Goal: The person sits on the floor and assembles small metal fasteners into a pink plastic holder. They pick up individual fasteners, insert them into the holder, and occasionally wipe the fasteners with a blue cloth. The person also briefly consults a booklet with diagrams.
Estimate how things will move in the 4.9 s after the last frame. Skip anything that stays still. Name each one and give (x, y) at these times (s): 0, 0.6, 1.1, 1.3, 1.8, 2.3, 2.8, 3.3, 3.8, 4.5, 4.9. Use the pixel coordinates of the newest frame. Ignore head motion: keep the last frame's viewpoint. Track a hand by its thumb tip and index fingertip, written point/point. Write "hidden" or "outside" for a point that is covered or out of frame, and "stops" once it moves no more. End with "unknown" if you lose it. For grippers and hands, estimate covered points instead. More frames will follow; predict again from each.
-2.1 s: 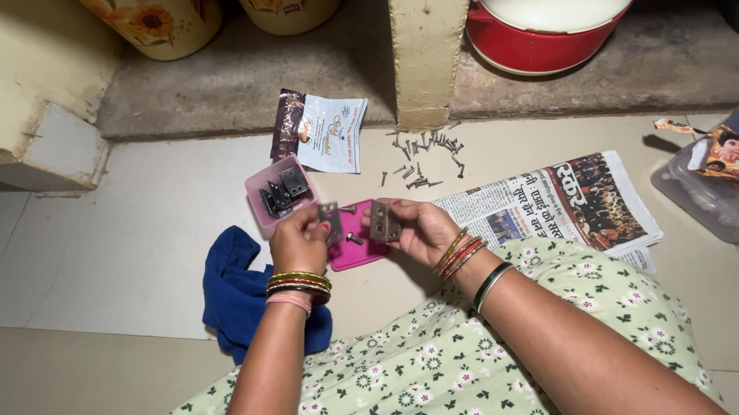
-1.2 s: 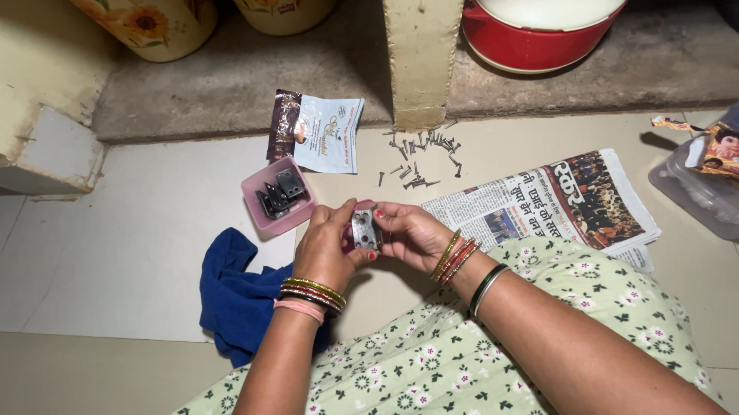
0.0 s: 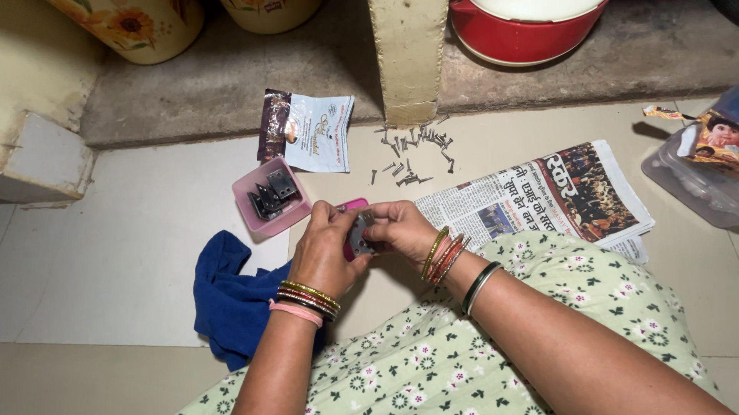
dark metal hinge plate: (364, 232) (365, 229) (375, 220) (377, 221) (381, 218) (363, 215) (372, 209) (376, 210) (369, 210) (359, 213) (361, 209)
dark metal hinge plate: (358, 234) (360, 231) (371, 221) (374, 222) hidden hidden hidden hidden hidden hidden hidden
left hand: (366, 262)/(357, 209) (370, 265)/(356, 201) (331, 259)/(344, 239) (337, 249)/(340, 240) (365, 233)/(356, 233) (360, 228)/(349, 227) (366, 232)/(355, 223) (367, 232)/(355, 236) (360, 227)/(352, 230) (356, 223)/(345, 227) (363, 228)/(348, 222)
right hand: (367, 232)/(355, 219) (368, 230)/(362, 207) (377, 219)/(371, 204) (379, 220)/(371, 207) (382, 221)/(373, 203) (368, 216)/(359, 208) (365, 215)/(366, 208) (364, 216)/(380, 202) (371, 218)/(370, 208) (368, 216)/(364, 213) (364, 219)/(362, 215)

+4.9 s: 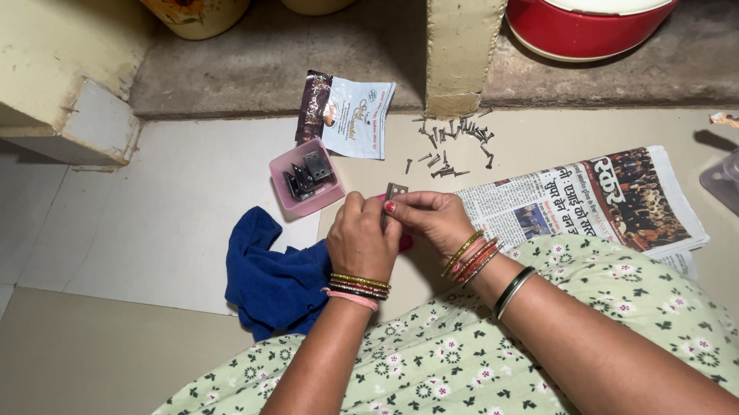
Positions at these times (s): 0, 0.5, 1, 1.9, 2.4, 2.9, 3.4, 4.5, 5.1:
dark metal hinge plate: (394, 198) (396, 193) (400, 197) (398, 201) (395, 204) (398, 201) (397, 204) (401, 213) (391, 218)
left hand: (394, 217)/(380, 210) (393, 220)/(391, 202) (369, 194)/(371, 179) (375, 209)/(379, 198) (379, 214)/(380, 202) (379, 213)/(379, 198) (365, 200)/(363, 187) (405, 247)/(383, 194) (394, 247)/(376, 199)
right hand: (396, 208)/(393, 204) (408, 192)/(400, 195) (415, 189)/(398, 192) (390, 220)/(397, 177) (388, 225)/(397, 190) (388, 221)/(393, 197) (409, 202)/(390, 186) (395, 224)/(397, 189) (403, 210)/(392, 206)

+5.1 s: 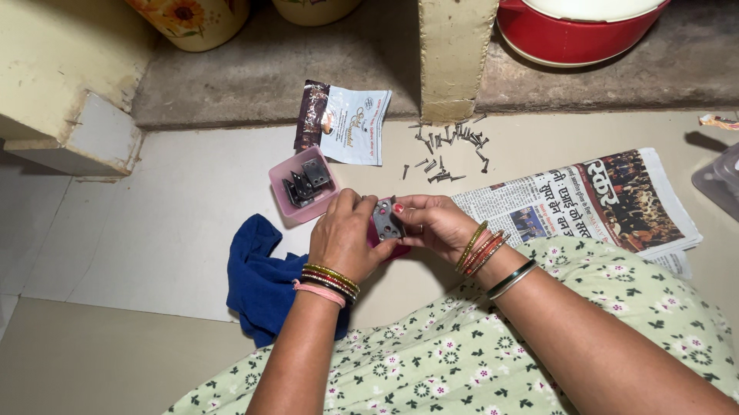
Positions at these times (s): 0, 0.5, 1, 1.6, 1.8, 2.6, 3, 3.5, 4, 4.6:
small metal screw: hidden hidden hidden hidden hidden hidden (348, 200) (377, 205) hidden hidden
left hand: (390, 247)/(372, 200) (391, 248)/(374, 201) (392, 249)/(375, 203) (393, 250)/(377, 204) (392, 249)/(377, 204) (385, 227)/(363, 191) (357, 207)/(349, 190) (373, 208)/(374, 198) (374, 211)/(378, 200) (380, 214)/(389, 199)

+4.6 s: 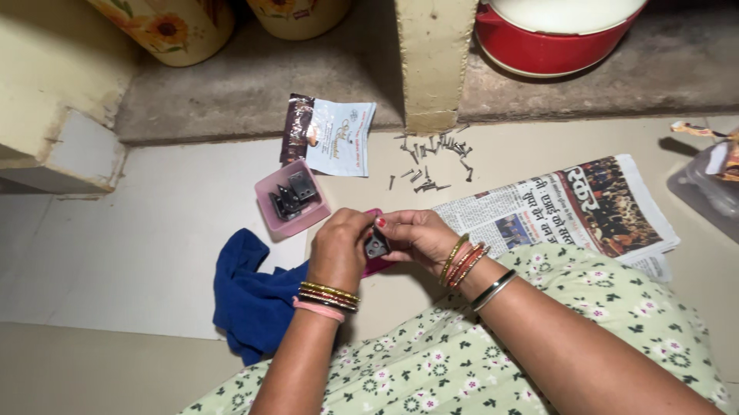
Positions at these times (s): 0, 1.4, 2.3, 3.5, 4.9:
dark metal hinge plate: (376, 241) (374, 238) (371, 232) (373, 226) (377, 230)
small metal screw: hidden hidden hidden (341, 240) (235, 258)
left hand: (367, 228)/(375, 214) (365, 225)/(360, 215) (359, 224)/(364, 211) (362, 231)/(360, 234) (234, 243)/(228, 242)

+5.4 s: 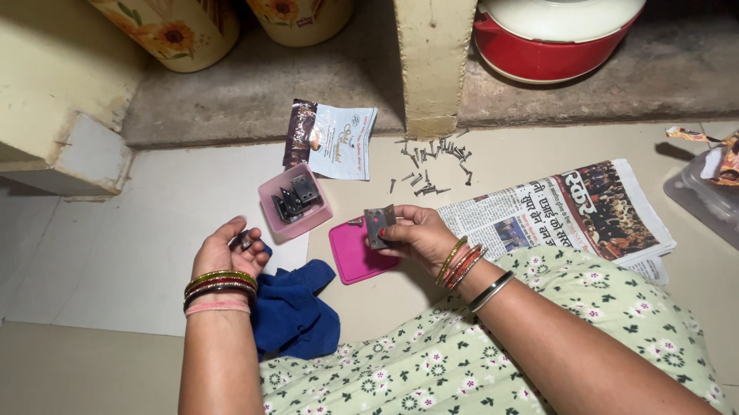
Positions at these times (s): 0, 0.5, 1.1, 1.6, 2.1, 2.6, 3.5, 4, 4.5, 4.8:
dark metal hinge plate: (380, 227) (373, 230) (366, 239) (365, 236) (377, 232) (384, 226) (393, 236) stops
small metal screw: (238, 240) (315, 275) hidden hidden hidden (325, 241) hidden hidden hidden hidden
blue cloth: (289, 307) (289, 307) (289, 307) (289, 307) (289, 307) (289, 307) (289, 307) (314, 317) (334, 312) (334, 312)
orange-edged booklet with diagrams: hidden hidden hidden hidden hidden (105, 348) (105, 348) (105, 348) (83, 354) (130, 316)
left hand: (241, 224)/(244, 222) (340, 269)/(329, 250) (372, 272)/(349, 219) (372, 268)/(348, 220) (385, 273)/(361, 215) (337, 248)/(332, 225) (338, 242)/(326, 222) (320, 289)/(299, 285) (256, 272)/(202, 288) (301, 260)/(248, 252)
right hand: (386, 232)/(379, 218) (379, 235)/(373, 222) (373, 245)/(364, 229) (374, 245)/(361, 228) (370, 250)/(367, 228) (374, 242)/(376, 223) (378, 241)/(378, 238) (380, 244)/(372, 236) stops

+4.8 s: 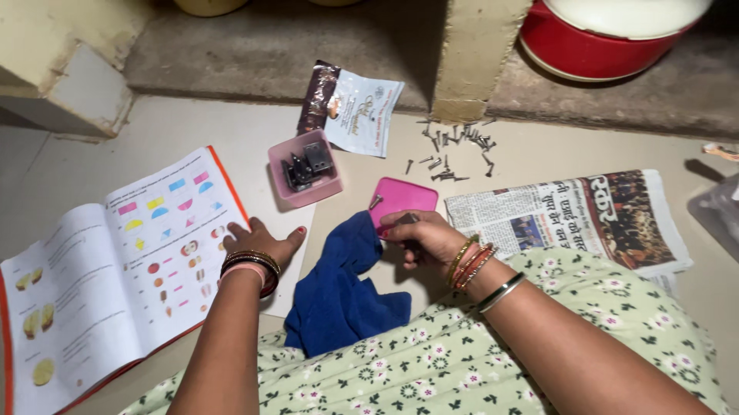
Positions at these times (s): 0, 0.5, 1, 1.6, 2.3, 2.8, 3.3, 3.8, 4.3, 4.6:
orange-edged booklet with diagrams: (122, 274) (171, 261) (173, 252) (170, 257) (169, 249) stops
left hand: (303, 235)/(249, 220) (315, 260)/(305, 232) (176, 246)/(164, 227) (239, 263)/(214, 227) (248, 230)/(215, 202) (90, 214)/(139, 228) (235, 234)/(222, 212) (387, 241)/(384, 211) (366, 213)/(369, 206) (363, 203)/(369, 204)
right hand: (390, 233)/(380, 224) (389, 230)/(382, 217) (394, 230)/(384, 218) (394, 231)/(384, 220) (390, 231)/(380, 219) (387, 230)/(379, 219) (386, 230)/(377, 219) (385, 217)/(376, 219) (402, 201)/(383, 205) (418, 193)/(390, 196)

